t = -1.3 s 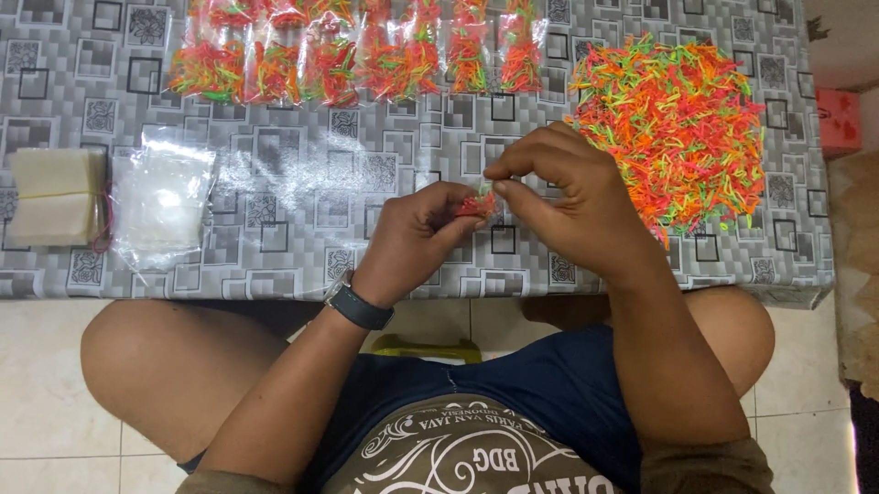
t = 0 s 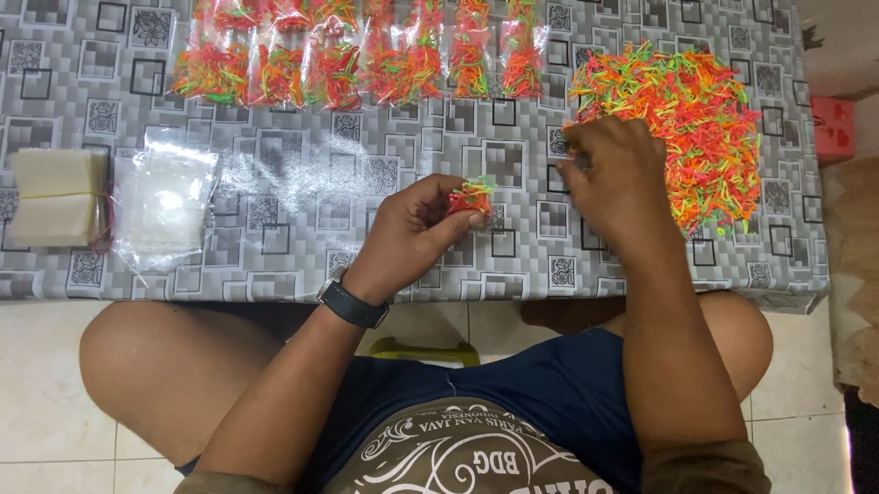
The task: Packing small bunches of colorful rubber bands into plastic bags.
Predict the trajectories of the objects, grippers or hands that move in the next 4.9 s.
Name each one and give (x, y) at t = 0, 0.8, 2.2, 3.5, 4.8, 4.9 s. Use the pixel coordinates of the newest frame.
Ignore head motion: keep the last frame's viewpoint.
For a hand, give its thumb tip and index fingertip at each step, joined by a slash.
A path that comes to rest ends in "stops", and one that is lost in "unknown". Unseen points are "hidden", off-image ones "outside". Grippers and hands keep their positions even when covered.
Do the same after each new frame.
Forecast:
bunch of colorful rubber bands: (471, 199) (473, 202) (456, 187) (476, 205) (460, 185) (460, 186)
left hand: (476, 218)/(476, 188) (476, 217)/(476, 186) (468, 210)/(460, 168) (484, 228)/(485, 185) (464, 204)/(466, 188) (463, 204)/(466, 188)
right hand: (568, 165)/(568, 137) (563, 177)/(559, 159) (573, 176)/(579, 143) (514, 174)/(497, 165) (632, 155)/(653, 127) (587, 193)/(626, 124)

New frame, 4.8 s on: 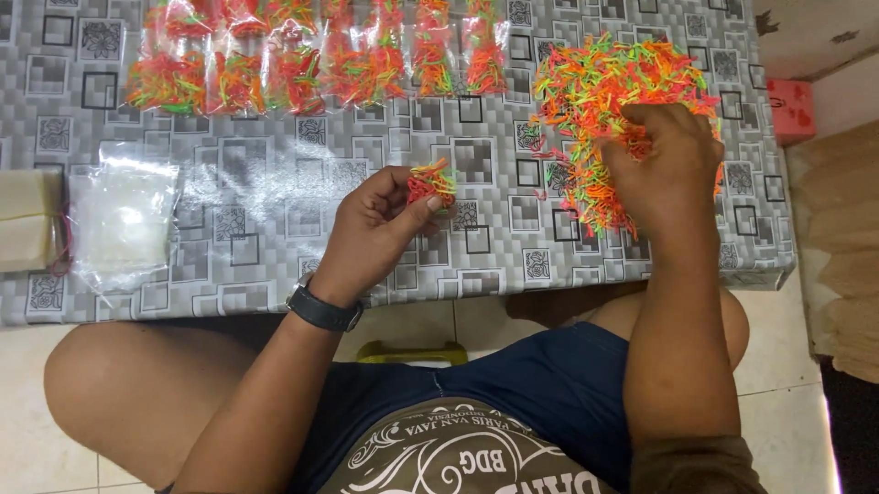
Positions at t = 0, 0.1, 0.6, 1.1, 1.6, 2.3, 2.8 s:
bunch of colorful rubber bands: (430, 184) (431, 184) (428, 184) (448, 200) (455, 203) (430, 184) (438, 202)
orange rubber band: hidden hidden hidden hidden (482, 232) (473, 251) (531, 190)
left hand: (435, 202)/(437, 187) (435, 202)/(436, 186) (434, 201)/(432, 189) (454, 219)/(452, 192) (457, 227)/(458, 193) (443, 208)/(432, 168) (449, 222)/(441, 172)
right hand: (598, 146)/(617, 117) (557, 185)/(591, 116) (632, 142)/(632, 129) (532, 162)/(542, 144) (482, 171)/(471, 165) (478, 229)/(477, 197) (501, 191)/(501, 157)

